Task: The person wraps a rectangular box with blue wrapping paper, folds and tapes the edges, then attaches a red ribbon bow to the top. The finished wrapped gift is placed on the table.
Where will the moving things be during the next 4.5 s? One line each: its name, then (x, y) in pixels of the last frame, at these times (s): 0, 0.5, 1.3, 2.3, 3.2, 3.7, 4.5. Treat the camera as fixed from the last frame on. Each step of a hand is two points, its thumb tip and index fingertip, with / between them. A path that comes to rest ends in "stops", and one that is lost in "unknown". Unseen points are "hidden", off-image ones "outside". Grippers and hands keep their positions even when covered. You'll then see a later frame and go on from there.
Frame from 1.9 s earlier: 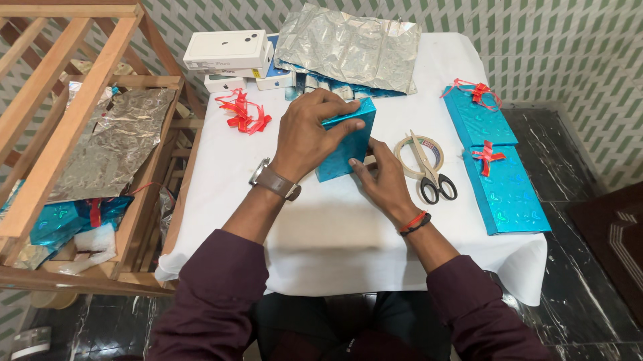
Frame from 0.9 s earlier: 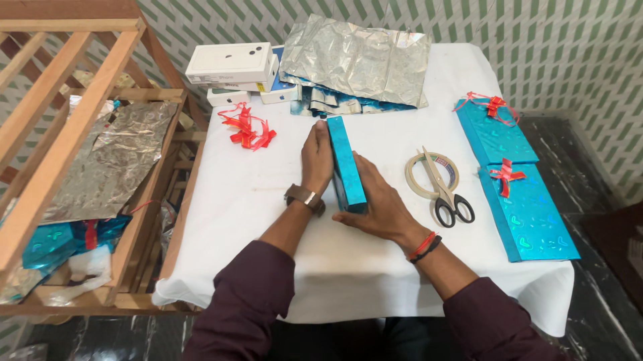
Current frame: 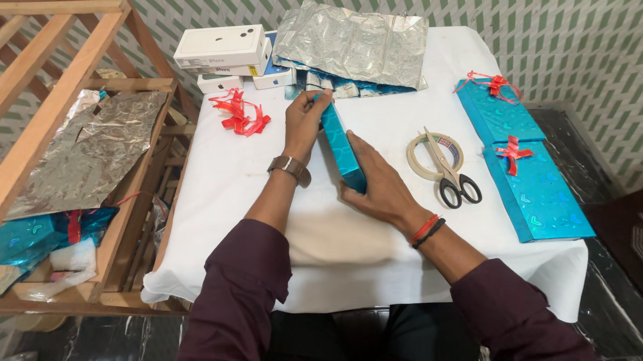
blue wrapped gift box: (341, 143) (333, 143) (336, 130) (350, 163) stops
red ribbon bow: (232, 105) (232, 105) (232, 105) (232, 105) (227, 99) (256, 96) (347, 141)
red ribbon bow: (245, 123) (245, 123) (245, 123) (245, 123) (254, 119) (273, 133) (281, 132)
left hand: (328, 94)/(331, 99) (299, 96)/(314, 90) (303, 91)/(326, 98) (313, 104)/(309, 109) (267, 122)/(262, 124) (242, 86)/(252, 83) (335, 136)/(342, 136)
right hand: (344, 189)/(350, 130) (330, 207)/(346, 133) (330, 197)/(359, 127) (363, 159)/(365, 148) (357, 158)/(360, 166) (360, 155)/(363, 164) (360, 157)/(354, 142)

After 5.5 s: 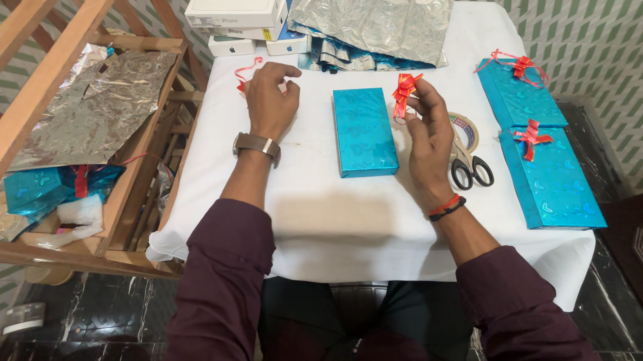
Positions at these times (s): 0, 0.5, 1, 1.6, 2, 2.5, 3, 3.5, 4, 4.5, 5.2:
red ribbon bow: (404, 93) (380, 107) (377, 109) (373, 110) (357, 104) (360, 112) (356, 117) (358, 111) (380, 117) (379, 114) (380, 123)
red ribbon bow: (244, 86) (266, 97) stops
left hand: (292, 84)/(298, 76) (370, 115)/(372, 97) (366, 110)/(371, 102) (356, 101)/(356, 97) (331, 86)/(328, 86) (333, 97)/(334, 90) (330, 101)/(328, 96) (336, 83)/(330, 73) (362, 115)/(366, 112) (360, 113)/(363, 107) (364, 120)/(370, 118)
right hand: (407, 117)/(417, 81) (380, 127)/(387, 98) (380, 127)/(385, 100) (382, 125)/(385, 119) (381, 125)/(385, 123) (387, 122)/(387, 132) (384, 128)/(387, 139) (381, 121)/(387, 123) (380, 124)/(389, 108) (384, 123)/(389, 109) (380, 128)/(380, 118)

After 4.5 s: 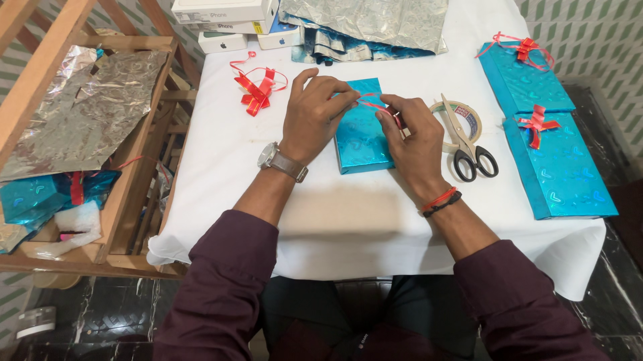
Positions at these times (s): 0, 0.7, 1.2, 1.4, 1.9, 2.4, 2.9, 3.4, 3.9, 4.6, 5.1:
red ribbon bow: (374, 104) (375, 114) (375, 108) (373, 112) (366, 115) (370, 112) (371, 113) (373, 113) (376, 100) (376, 109) (381, 96)
left hand: (354, 105)/(357, 98) (358, 111)/(365, 109) (357, 108)/(356, 109) (365, 114)/(364, 113) (359, 115)/(357, 115) (362, 112)/(360, 114) (362, 112)/(361, 113) (363, 113)/(362, 112) (359, 108)/(355, 97) (364, 115)/(364, 111) (353, 103)/(354, 95)
right hand: (379, 114)/(383, 99) (375, 119)/(375, 109) (375, 118)/(382, 100) (375, 117)/(376, 110) (371, 121)/(372, 115) (376, 116)/(377, 114) (374, 117)/(377, 115) (375, 115)/(377, 114) (391, 104)/(393, 100) (374, 119)/(378, 112) (377, 118)/(397, 86)

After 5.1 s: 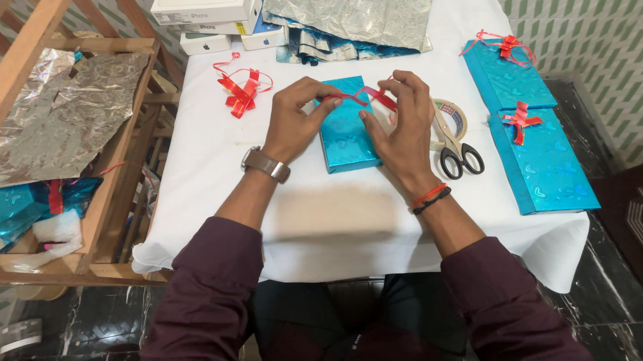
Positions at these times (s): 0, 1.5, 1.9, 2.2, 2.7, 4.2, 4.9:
red ribbon bow: (366, 95) (319, 80) (322, 85) (326, 88) (329, 95) (323, 86) (324, 83)
left hand: (338, 103)/(339, 95) (327, 87)/(333, 85) (335, 97)/(333, 88) (337, 99)/(336, 93) (340, 104)/(338, 97) (330, 96)/(331, 85) (327, 92)/(332, 82)
right hand: (363, 118)/(381, 85) (352, 116)/(358, 93) (356, 112)/(362, 96) (355, 113)/(359, 102) (357, 112)/(356, 107) (364, 108)/(365, 104) (375, 102)/(381, 76)

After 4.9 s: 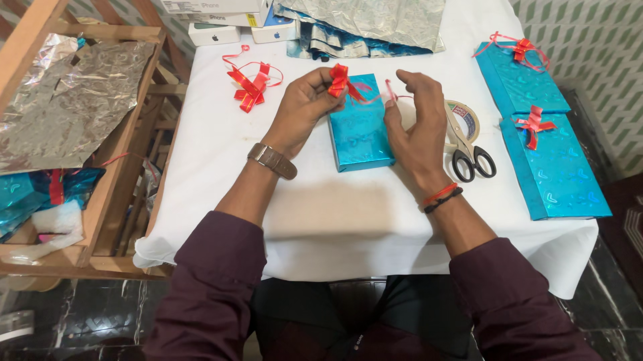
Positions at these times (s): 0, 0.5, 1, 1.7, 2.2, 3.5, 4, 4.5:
red ribbon bow: (340, 81) (360, 110) (382, 99) (340, 72) (333, 74) (357, 120) (366, 121) (367, 118)
black-handled scissors: (463, 144) (463, 144) (463, 144) (463, 144) (463, 144) (463, 144) (463, 144) (457, 130)
left hand: (343, 90)/(347, 81) (356, 118)/(365, 109) (364, 109)/(365, 90) (330, 72)/(334, 74) (320, 67)/(331, 70) (346, 113)/(356, 95) (361, 122)/(374, 102) (359, 114)/(367, 96)
right hand: (391, 103)/(399, 77) (369, 121)/(365, 98) (379, 107)/(379, 104) (359, 132)/(360, 120) (342, 153)/(344, 145) (374, 119)/(376, 111) (374, 117)/(374, 113) (450, 132)/(464, 118)

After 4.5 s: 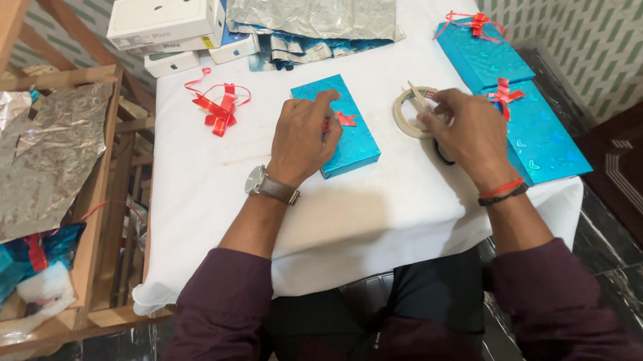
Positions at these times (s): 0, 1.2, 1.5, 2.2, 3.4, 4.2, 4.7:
black-handled scissors: (432, 116) (400, 150) (416, 180) (467, 139) (424, 140) (358, 173) (365, 177)
roll of clear tape: (420, 111) (376, 118) (384, 152) stops
left hand: (333, 118)/(338, 99) (341, 119)/(338, 114) (338, 123)/(341, 117) (338, 125)/(338, 119) (337, 122)/(339, 119) (330, 121)/(341, 111) (333, 120)/(337, 112)
right hand: (425, 119)/(436, 104) (384, 152)/(385, 140) (399, 189)/(396, 171) (446, 127)/(432, 137) (432, 173)/(431, 132) (387, 168)/(338, 191) (372, 182)/(346, 189)

